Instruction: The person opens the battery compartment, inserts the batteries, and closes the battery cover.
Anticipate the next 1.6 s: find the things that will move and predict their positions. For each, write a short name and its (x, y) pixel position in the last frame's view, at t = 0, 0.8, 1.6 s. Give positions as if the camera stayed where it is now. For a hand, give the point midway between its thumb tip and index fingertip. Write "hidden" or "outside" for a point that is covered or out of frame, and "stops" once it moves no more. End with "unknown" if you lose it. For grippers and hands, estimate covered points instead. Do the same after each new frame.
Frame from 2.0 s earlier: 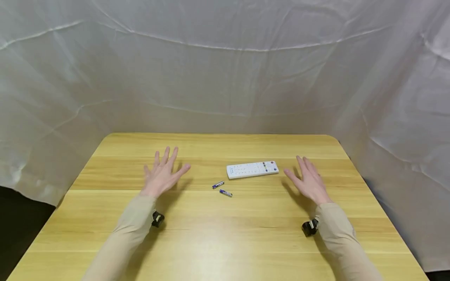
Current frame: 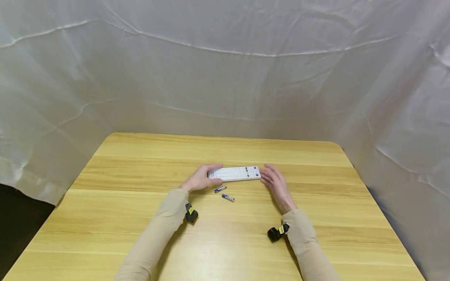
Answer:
white remote control: (234, 173) (231, 175) (221, 167)
left hand: (224, 174) (222, 175) (214, 172)

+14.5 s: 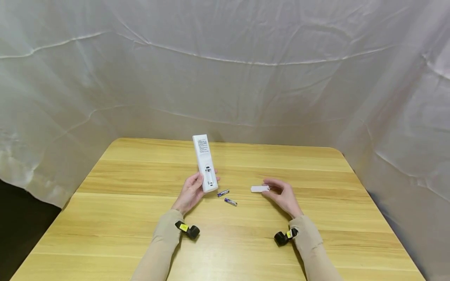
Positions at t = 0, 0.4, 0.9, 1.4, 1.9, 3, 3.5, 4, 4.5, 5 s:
right hand: (264, 187) (265, 187) (266, 188) (266, 188) (266, 188) (268, 185) (269, 182) (252, 188) (233, 196) (223, 202)

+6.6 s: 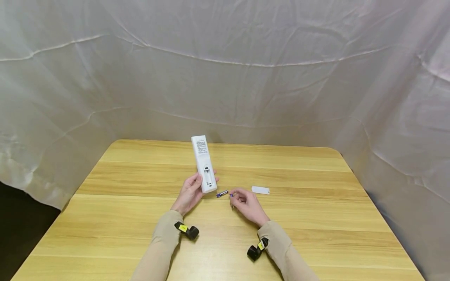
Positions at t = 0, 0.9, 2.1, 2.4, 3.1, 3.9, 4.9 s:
blue and silver battery: (232, 201) (232, 195) (228, 186) (223, 182) (212, 176) (209, 177) (207, 179)
right hand: (231, 197) (232, 192) (229, 183) (224, 179) (214, 173) (210, 173) (207, 176)

